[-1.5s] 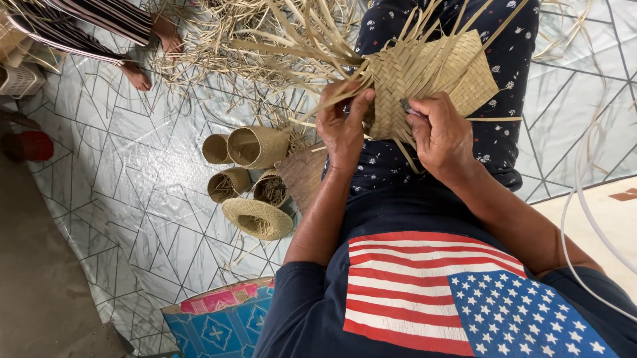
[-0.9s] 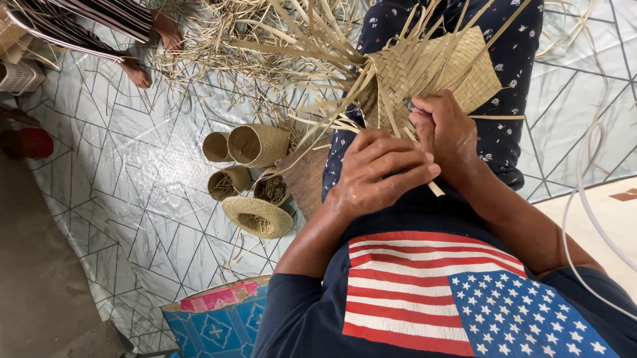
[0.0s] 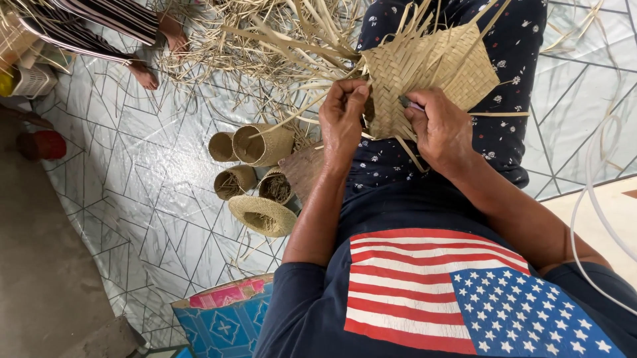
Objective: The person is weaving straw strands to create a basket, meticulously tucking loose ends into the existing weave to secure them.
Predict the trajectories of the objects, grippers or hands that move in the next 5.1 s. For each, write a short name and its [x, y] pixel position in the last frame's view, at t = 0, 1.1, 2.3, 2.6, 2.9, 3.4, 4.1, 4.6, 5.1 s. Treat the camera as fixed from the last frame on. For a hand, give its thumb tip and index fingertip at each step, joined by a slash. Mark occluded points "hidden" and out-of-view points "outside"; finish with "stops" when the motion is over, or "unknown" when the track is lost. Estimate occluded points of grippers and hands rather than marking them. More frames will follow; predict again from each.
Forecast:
partly woven straw basket: [428, 80] [432, 80] [435, 85] [436, 87] [437, 89] [436, 90] [433, 88] [447, 50] [440, 63]
small purple-handled knife: [413, 104] [410, 107] [410, 128] [410, 132] [430, 154] [446, 164] [467, 178] hidden hidden
left hand: [367, 85]/[369, 86] [375, 78]/[374, 81] [377, 81]/[370, 79] [378, 80]/[369, 74] [379, 84]/[377, 75] [377, 85]/[370, 77] [372, 77]/[370, 66] [392, 65]/[395, 61] [385, 69]/[389, 64]
right hand: [405, 105]/[408, 94] [404, 105]/[409, 97] [407, 119]/[397, 110] [414, 131]/[407, 121] [436, 160]/[432, 149] [443, 164]/[432, 145] [477, 182]/[464, 166] [477, 158]/[467, 161] [440, 133]/[426, 104]

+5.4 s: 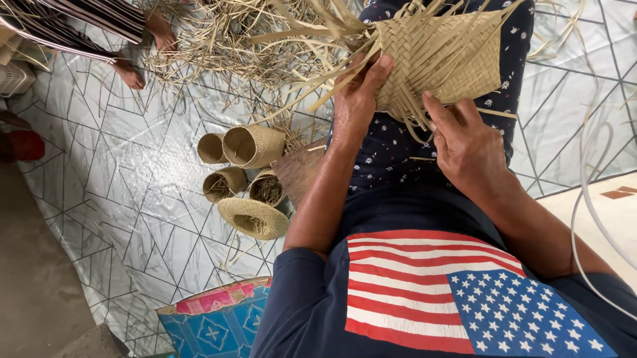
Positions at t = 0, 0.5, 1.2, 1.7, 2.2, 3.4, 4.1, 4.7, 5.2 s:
partly woven straw basket: [437, 62] [430, 66] [419, 85] [415, 86] [417, 84] [433, 90] [436, 89] [438, 89] [444, 90]
left hand: [387, 64]/[390, 57] [372, 59]/[374, 50] [356, 58]/[369, 62] [352, 62]/[366, 60] [362, 76]/[371, 72] [385, 82]/[381, 80] [390, 97]/[380, 86] [388, 89]/[378, 97] [401, 98]/[385, 107]
right hand: [440, 123]/[427, 93] [441, 121]/[427, 94] [425, 136]/[409, 111] [419, 136]/[404, 114] [420, 137]/[406, 114] [419, 131]/[406, 107] [427, 129]/[405, 105] [424, 124]/[405, 104] [430, 129]/[410, 107]

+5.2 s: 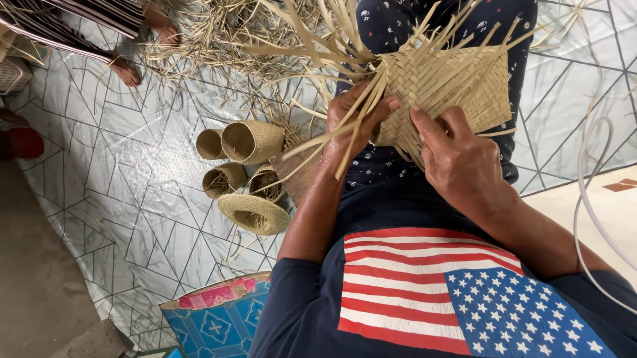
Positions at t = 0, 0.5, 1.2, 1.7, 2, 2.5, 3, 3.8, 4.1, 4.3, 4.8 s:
partly woven straw basket: [443, 92] [435, 87] [427, 69] [430, 71] [429, 70] [430, 71] [430, 71] [430, 70] [430, 68] [429, 67] [424, 67]
left hand: [400, 98]/[384, 108] [378, 75]/[373, 107] [382, 96]/[366, 83] [349, 87]/[343, 87] [363, 97]/[359, 95] [360, 87]/[356, 81] [355, 87]/[346, 84] [381, 84]/[357, 80] [378, 83]/[364, 82] [382, 92]/[381, 87] [397, 149]/[400, 134]
right hand: [429, 130]/[408, 108] [413, 123]/[407, 103] [407, 101]/[414, 95] [408, 105]/[415, 98] [408, 105]/[415, 98] [408, 106]/[416, 100] [408, 107]/[417, 101] [406, 107]/[415, 101] [405, 105]/[413, 99] [407, 103]/[413, 99] [401, 111]/[406, 99]

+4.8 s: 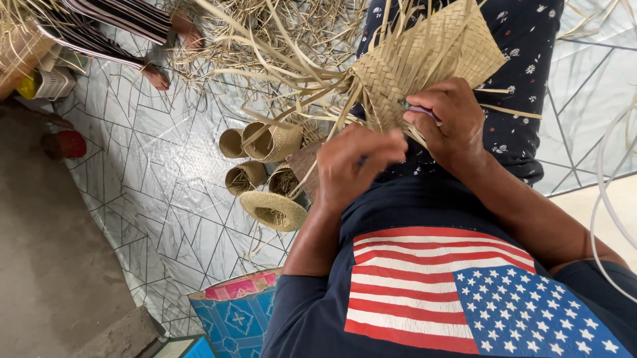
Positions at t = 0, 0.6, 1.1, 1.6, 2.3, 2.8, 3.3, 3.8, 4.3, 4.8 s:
partly woven straw basket: [426, 63] [426, 66] [426, 66] [426, 65] [427, 65] [427, 65] [425, 69] [421, 69] stops
left hand: [397, 149]/[400, 134] [355, 102]/[353, 102] [346, 100]/[343, 100] [348, 97]/[343, 98] [353, 92]/[346, 94] [360, 91]/[353, 96] [360, 102]/[354, 98] [354, 109]/[347, 106] [358, 105]/[349, 104] [357, 102]/[348, 105]
right hand: [405, 109]/[408, 97] [401, 107]/[405, 97] [402, 108]/[407, 98] [402, 108]/[407, 97] [403, 109]/[406, 98] [401, 109]/[407, 102] [396, 114]/[401, 109] [397, 111]/[398, 108] [391, 116]/[395, 113] [396, 111]/[395, 111]

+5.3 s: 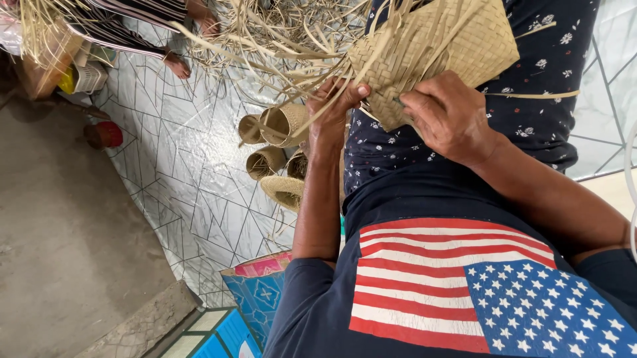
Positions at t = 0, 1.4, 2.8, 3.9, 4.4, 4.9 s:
partly woven straw basket: [430, 55] [441, 45] [450, 53] [456, 71] [461, 72] [467, 60]
small purple-handled knife: [401, 100] hidden [434, 73] [432, 76] [441, 98] hidden
left hand: [367, 87]/[356, 95] [388, 86]/[370, 76] [387, 78]/[382, 58] [396, 70]/[390, 53] [402, 76]/[391, 61] [403, 77]/[396, 65]
right hand: [402, 101]/[400, 95] [411, 96]/[408, 94] [429, 67]/[415, 63] [464, 98]/[435, 79] [479, 124]/[446, 100] [465, 117]/[437, 91]

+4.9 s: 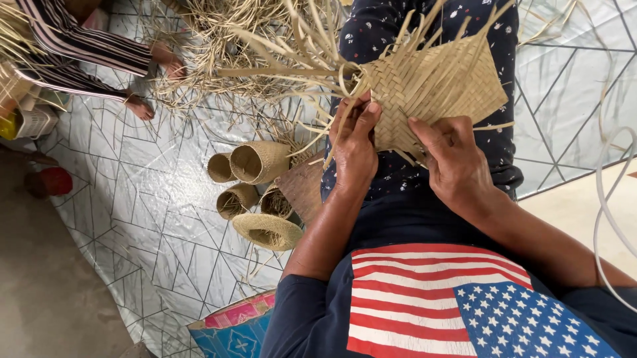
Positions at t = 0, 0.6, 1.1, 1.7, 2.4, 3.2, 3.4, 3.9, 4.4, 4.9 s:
partly woven straw basket: [432, 92] [408, 77] [408, 76] [401, 78] [404, 82] [413, 84] [411, 86] [408, 87] [409, 77] [407, 79]
left hand: [376, 106]/[370, 95] [358, 110]/[349, 105] [354, 98]/[350, 96] [341, 102]/[330, 96] [346, 101]/[333, 87] [363, 102]/[346, 85] [365, 99]/[352, 86] [366, 100]/[353, 82] [358, 121]/[346, 99] [355, 114]/[341, 107]
right hand: [434, 140]/[408, 118] [417, 117]/[402, 112] [413, 113]/[397, 110] [397, 119]/[393, 109] [401, 109]/[397, 112] [394, 95]/[388, 101] [378, 96]/[380, 102] [376, 99]/[383, 100] [395, 117]/[397, 105] [382, 111]/[393, 99]

